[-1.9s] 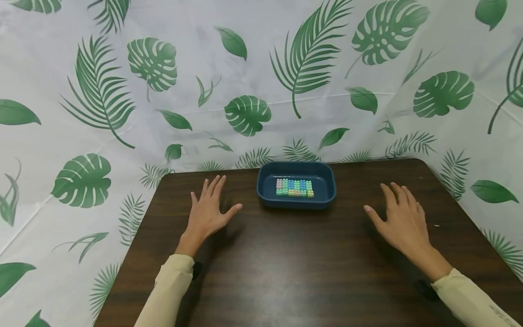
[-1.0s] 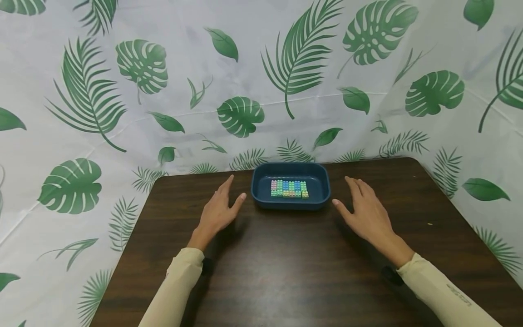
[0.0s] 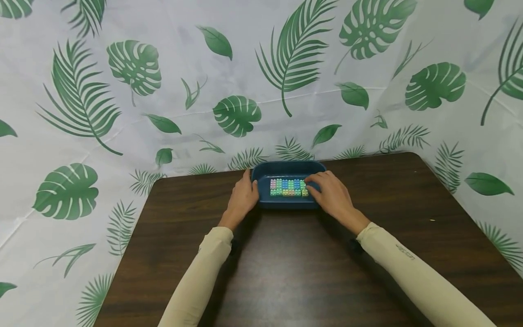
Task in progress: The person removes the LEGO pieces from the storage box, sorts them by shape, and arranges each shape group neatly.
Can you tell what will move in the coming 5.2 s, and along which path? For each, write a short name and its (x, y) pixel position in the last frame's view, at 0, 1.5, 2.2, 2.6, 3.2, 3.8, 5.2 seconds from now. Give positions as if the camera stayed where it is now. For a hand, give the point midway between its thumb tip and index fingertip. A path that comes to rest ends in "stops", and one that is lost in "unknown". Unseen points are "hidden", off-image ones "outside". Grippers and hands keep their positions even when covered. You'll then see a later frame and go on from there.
yellow square LEGO brick: (305, 193) (303, 193) (303, 189) (301, 188) (276, 238) (276, 242) (276, 243)
right hand: (307, 186) (303, 192) (303, 188) (294, 191) (277, 239) (276, 244) (297, 190)

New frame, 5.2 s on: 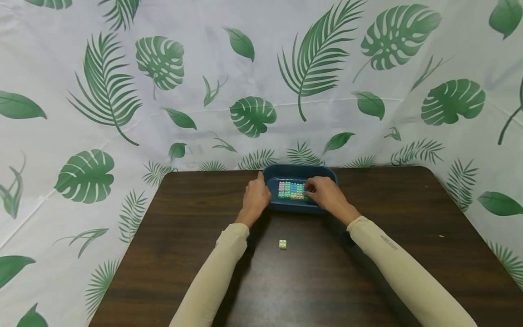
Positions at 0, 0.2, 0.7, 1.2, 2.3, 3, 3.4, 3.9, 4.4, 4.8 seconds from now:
green square LEGO brick: (305, 197) (305, 197) (306, 196) (307, 194) (298, 242) stops
right hand: (306, 194) (306, 195) (305, 197) (307, 194) (299, 243) (297, 248) (300, 224) (305, 188) (301, 193) (300, 195)

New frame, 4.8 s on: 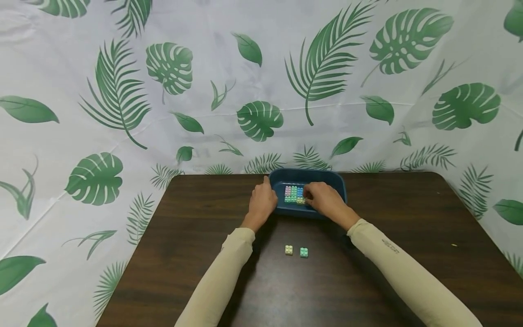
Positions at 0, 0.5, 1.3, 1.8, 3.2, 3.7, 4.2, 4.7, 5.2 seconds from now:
pale pink square LEGO brick: (306, 201) (306, 201) (310, 199) (316, 245) (318, 253) stops
right hand: (306, 200) (306, 200) (312, 202) (318, 245) (315, 241) (301, 195) stops

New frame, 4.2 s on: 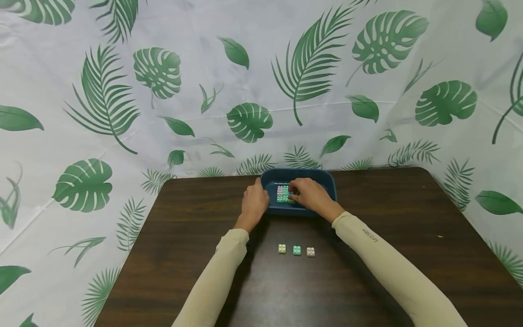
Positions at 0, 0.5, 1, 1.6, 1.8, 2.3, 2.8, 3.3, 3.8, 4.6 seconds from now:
yellow square LEGO brick: (292, 199) (291, 199) (292, 196) (312, 209) (320, 226) (324, 253) stops
right hand: (291, 196) (291, 201) (292, 198) (314, 211) (321, 228) (325, 254) (324, 254) (323, 253) (311, 227) (287, 194)

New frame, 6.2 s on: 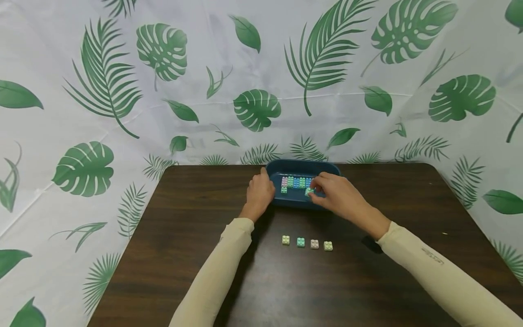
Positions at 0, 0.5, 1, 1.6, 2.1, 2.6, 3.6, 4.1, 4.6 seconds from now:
green square LEGO brick: (309, 192) (339, 232) (341, 245) stops
right hand: (313, 195) (343, 234) (345, 247) (341, 245) (327, 218) (295, 187) (285, 190) (285, 191) (294, 190)

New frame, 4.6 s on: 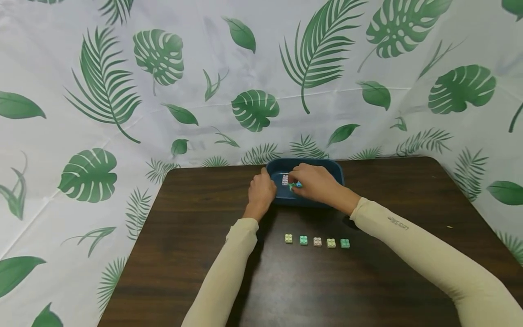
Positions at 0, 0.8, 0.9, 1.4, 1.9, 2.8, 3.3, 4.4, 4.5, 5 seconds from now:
green square LEGO brick: (293, 185) (352, 230) (356, 234) (360, 243) stops
green rectangular LEGO brick: (316, 180) (316, 180) (316, 180) (316, 180) (316, 180) (316, 180) (316, 181) (315, 180) (312, 184) (292, 238)
right hand: (294, 188) (354, 231) (357, 236) (360, 244) (359, 243) (322, 181) (316, 181) (315, 184) (312, 187) (294, 238)

